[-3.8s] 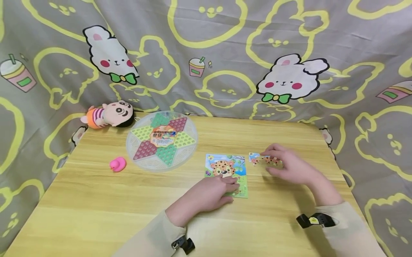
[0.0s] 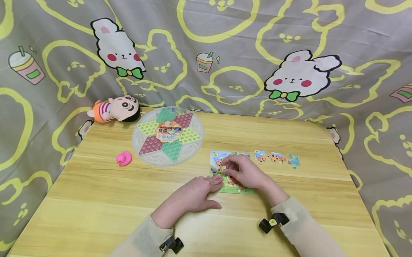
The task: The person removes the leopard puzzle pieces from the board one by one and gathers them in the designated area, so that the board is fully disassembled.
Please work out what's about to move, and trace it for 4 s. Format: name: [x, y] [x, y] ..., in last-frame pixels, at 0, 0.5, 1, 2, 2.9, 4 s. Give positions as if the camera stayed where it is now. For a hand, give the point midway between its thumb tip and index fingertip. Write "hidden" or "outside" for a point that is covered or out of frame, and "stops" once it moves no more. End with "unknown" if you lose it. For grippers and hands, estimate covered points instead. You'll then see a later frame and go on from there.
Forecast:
puzzle piece with purple flower and leopard cheek: [218, 168] [218, 168] [223, 167] [257, 168] [260, 171] hidden
right hand: [222, 171] [224, 173] [229, 167] [263, 168] [266, 171] [237, 170]

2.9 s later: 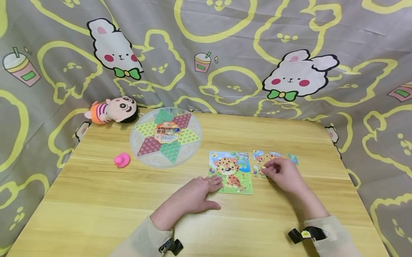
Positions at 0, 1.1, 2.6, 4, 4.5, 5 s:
puzzle piece with leopard nose: [229, 171] [229, 171] [230, 169] [232, 169] [257, 172] [277, 173]
left hand: [223, 197] [233, 199] unknown
right hand: [265, 171] [236, 170] [231, 169] [235, 169] [257, 172] [281, 174]

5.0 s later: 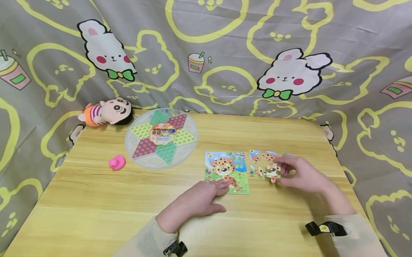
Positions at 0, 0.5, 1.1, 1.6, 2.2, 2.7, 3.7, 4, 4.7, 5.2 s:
puzzle piece with blue pond: [241, 171] [241, 171] [241, 171] [241, 171] [241, 171] [241, 171] [239, 171] [240, 171] [265, 171] [288, 172]
left hand: [229, 200] [228, 200] [228, 200] [233, 202] [239, 205] stops
right hand: [277, 173] [277, 175] [277, 174] [251, 170] [237, 172] [236, 174] [237, 174] [239, 172] [265, 172] [287, 174]

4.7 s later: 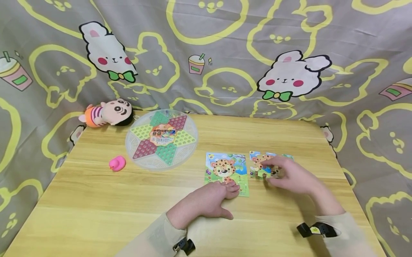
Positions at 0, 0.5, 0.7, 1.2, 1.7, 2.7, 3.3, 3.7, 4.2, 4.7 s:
puzzle piece with blue pond: [265, 172] [288, 173] [292, 175] [296, 179] stops
right hand: [265, 173] [287, 175] [293, 178] [296, 182] [289, 179] [233, 178] [216, 180] stops

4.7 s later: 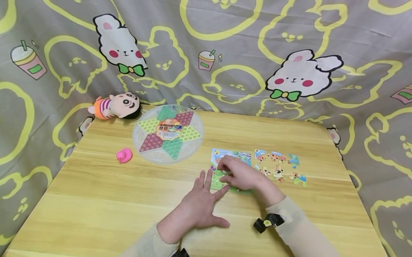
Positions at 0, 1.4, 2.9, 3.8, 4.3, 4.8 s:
green grass corner puzzle piece: [219, 180] [218, 179] [220, 173] [254, 174] [266, 183] [264, 187]
right hand: [219, 176] [215, 181] [218, 172] [253, 173] [264, 183] [262, 188]

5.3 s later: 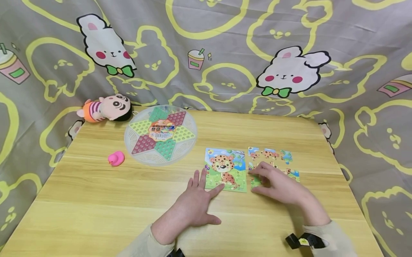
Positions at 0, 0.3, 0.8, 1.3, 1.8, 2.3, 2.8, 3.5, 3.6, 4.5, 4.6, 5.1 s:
puzzle piece with leopard body: [227, 182] [227, 182] [227, 182] [227, 182] [227, 182] [227, 182] [226, 179] [226, 178] [226, 178] [229, 176] [230, 176] [244, 174]
right hand: [251, 182] [239, 181] [237, 181] [237, 181] [237, 181] [229, 177] [221, 179] [222, 180] [222, 180] [226, 177] [228, 176] [242, 174]

